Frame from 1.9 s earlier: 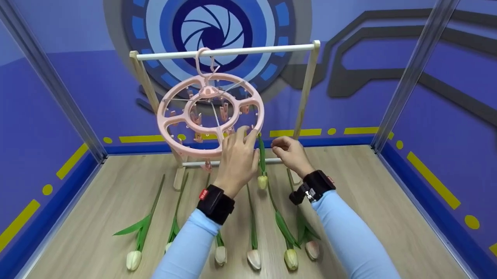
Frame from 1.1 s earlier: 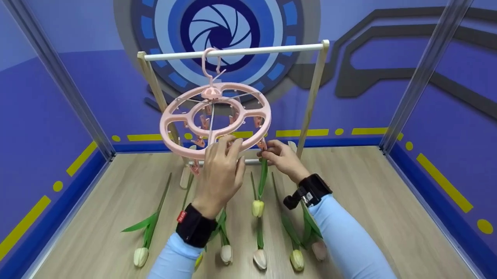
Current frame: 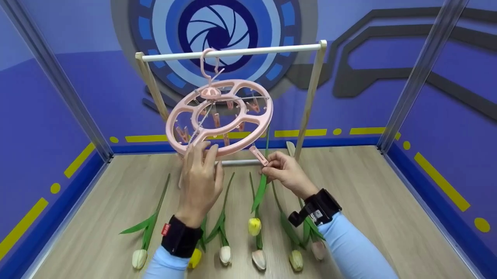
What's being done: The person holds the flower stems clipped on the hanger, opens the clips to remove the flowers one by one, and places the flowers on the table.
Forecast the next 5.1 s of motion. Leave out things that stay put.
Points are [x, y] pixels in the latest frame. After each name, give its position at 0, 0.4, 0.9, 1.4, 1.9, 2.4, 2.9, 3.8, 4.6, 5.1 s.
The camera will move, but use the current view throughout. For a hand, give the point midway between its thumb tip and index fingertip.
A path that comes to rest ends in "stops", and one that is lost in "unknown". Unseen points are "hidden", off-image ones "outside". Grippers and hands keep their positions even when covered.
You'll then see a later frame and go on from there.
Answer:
left hand: [223, 157] [251, 172] [261, 152] [262, 151] [260, 153] stops
right hand: [266, 170] [265, 172] [266, 170] [263, 172] [261, 171] [264, 173] [267, 181] [270, 177] stops

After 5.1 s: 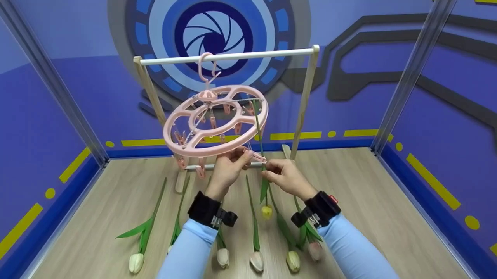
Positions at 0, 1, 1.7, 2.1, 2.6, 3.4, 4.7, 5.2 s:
yellow tulip with green stem: [264, 180] [267, 179] [269, 181] [270, 182] [273, 181] [289, 177] [317, 177] [325, 179]
left hand: [255, 155] [253, 158] [252, 159] [252, 159] [250, 159] [246, 156] [246, 166] [252, 172]
right hand: [265, 178] [266, 178] [268, 180] [269, 181] [273, 181] [289, 181] [318, 181] [326, 181]

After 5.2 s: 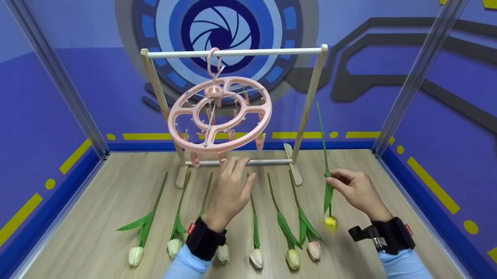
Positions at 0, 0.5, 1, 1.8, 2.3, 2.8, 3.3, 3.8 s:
yellow tulip with green stem: [328, 178] [331, 187] [331, 195] [329, 207] [327, 212] [325, 214] [324, 215] [318, 218]
left hand: [256, 169] [262, 181] [269, 192] [276, 206] [278, 212] [277, 212] [274, 211] [271, 211]
right hand: [329, 181] [331, 190] [331, 196] [328, 206] [326, 211] [325, 214] stops

